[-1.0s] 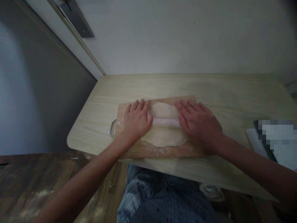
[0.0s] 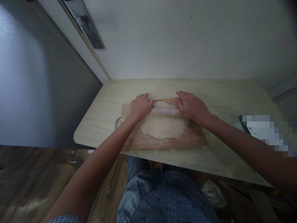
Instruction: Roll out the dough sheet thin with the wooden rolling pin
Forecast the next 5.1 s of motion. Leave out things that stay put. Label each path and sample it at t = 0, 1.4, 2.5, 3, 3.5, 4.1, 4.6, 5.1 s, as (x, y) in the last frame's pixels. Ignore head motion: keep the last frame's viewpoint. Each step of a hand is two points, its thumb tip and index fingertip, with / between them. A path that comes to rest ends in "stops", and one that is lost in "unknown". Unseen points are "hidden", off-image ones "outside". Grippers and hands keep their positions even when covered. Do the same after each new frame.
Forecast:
left hand: (150, 99)/(148, 100) (152, 102)/(149, 103) (149, 91)/(146, 95) (148, 94)/(147, 96) (149, 101)/(147, 105) (149, 105)/(149, 106) (152, 100)/(152, 98) (153, 96)/(152, 95)
right hand: (178, 101)/(177, 94) (174, 101)/(172, 101) (171, 88)/(177, 94) (172, 92)/(175, 97) (181, 103)/(175, 101) (185, 114)/(178, 108) (184, 107)/(180, 99) (187, 101)/(182, 95)

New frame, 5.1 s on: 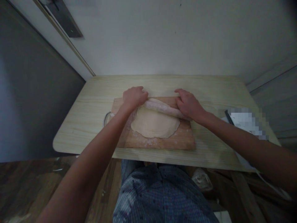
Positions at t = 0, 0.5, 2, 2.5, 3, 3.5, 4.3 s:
wooden rolling pin: (162, 108) (156, 114) (161, 109) (159, 108) (155, 114) (153, 118) (155, 108)
left hand: (143, 93)/(143, 93) (142, 102)/(142, 101) (143, 92)/(141, 92) (142, 94)/(139, 92) (137, 102)/(136, 101) (135, 108)/(134, 102) (138, 95)/(136, 91)
right hand: (178, 98)/(173, 92) (172, 109)/(170, 102) (171, 98)/(169, 94) (172, 99)/(169, 98) (170, 110)/(168, 110) (166, 117)/(164, 111) (165, 97)/(164, 94)

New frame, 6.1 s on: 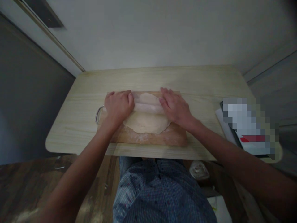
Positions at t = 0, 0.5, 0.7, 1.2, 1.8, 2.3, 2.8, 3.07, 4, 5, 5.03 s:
wooden rolling pin: (148, 108) (149, 102) (148, 103) (149, 119) (149, 116) (147, 117) (147, 117) (149, 117) (147, 106) stops
left hand: (130, 95)/(131, 97) (133, 91)/(132, 94) (132, 95)/(131, 98) (134, 122)/(129, 109) (136, 116)/(132, 107) (136, 116)/(132, 107) (136, 116)/(132, 107) (135, 116)/(133, 107) (132, 100)/(132, 96) (131, 105)/(131, 102) (131, 106)/(131, 102)
right hand: (161, 99)/(161, 90) (161, 86)/(161, 82) (160, 87)/(160, 85) (166, 115)/(167, 100) (166, 109)/(167, 91) (167, 108)/(168, 87) (166, 108)/(165, 88) (166, 110)/(159, 90) (154, 87)/(152, 76) (161, 93)/(159, 83) (161, 94)/(159, 84)

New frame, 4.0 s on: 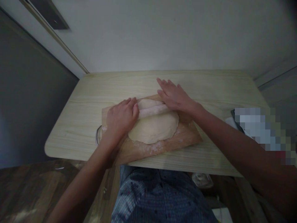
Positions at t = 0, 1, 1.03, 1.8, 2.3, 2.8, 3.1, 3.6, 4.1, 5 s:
wooden rolling pin: (151, 111) (152, 113) (151, 113) (152, 122) (151, 116) (150, 116) (153, 123) (153, 116) (152, 107) (152, 123)
left hand: (136, 105)/(136, 100) (135, 109)/(135, 106) (135, 111)/(135, 106) (133, 119)/(131, 107) (133, 110)/(131, 101) (132, 114)/(132, 109) (136, 128)/(133, 115) (136, 107)/(132, 100) (131, 89)/(131, 98) (134, 123)/(130, 112)
right hand: (159, 91)/(158, 79) (167, 97)/(164, 87) (167, 99)/(164, 88) (172, 113)/(166, 100) (170, 103)/(164, 88) (168, 102)/(164, 89) (173, 113)/(168, 99) (167, 102)/(163, 93) (164, 92)/(162, 85) (172, 120)/(164, 107)

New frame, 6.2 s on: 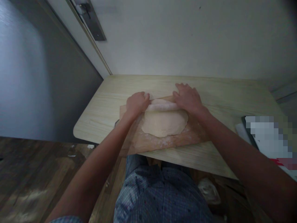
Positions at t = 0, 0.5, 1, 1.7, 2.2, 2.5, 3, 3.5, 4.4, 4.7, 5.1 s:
wooden rolling pin: (163, 107) (164, 120) (164, 119) (164, 111) (163, 105) (163, 109) (164, 118) (164, 112) (163, 104) (163, 110) (163, 118)
left hand: (148, 94)/(145, 100) (151, 121)/(146, 108) (152, 117)/(147, 105) (155, 100)/(150, 95) (151, 88)/(146, 96) (152, 98)/(147, 103) (153, 116)/(145, 107) (154, 103)/(150, 97) (153, 89)/(146, 97) (152, 101)/(148, 105) (151, 117)/(145, 111)
right hand: (175, 92)/(175, 85) (179, 119)/(176, 108) (178, 116)/(174, 106) (172, 99)/(171, 91) (172, 91)/(173, 87) (174, 98)/(174, 97) (177, 117)/(175, 107) (175, 104)/(171, 97) (172, 94)/(172, 93) (174, 104)/(172, 102) (174, 121)/(172, 110)

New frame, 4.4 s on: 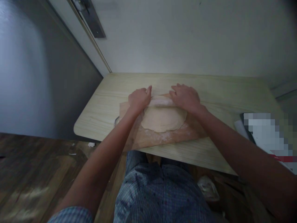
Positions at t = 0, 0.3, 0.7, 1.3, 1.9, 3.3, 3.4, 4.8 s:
wooden rolling pin: (162, 102) (162, 108) (162, 115) (162, 108) (163, 101) (163, 108) stops
left hand: (152, 86)/(146, 95) (152, 99)/(147, 103) (150, 114)/(145, 108) (151, 98)/(150, 94) (151, 86)/(147, 93) (153, 99)/(150, 100) (153, 96)/(149, 99) (150, 105)/(147, 102)
right hand: (172, 91)/(171, 91) (173, 101)/(171, 100) (173, 118)/(171, 107) (169, 102)/(170, 92) (169, 88)/(172, 82) (173, 101)/(173, 95) (174, 98)/(173, 93) (175, 103)/(174, 101)

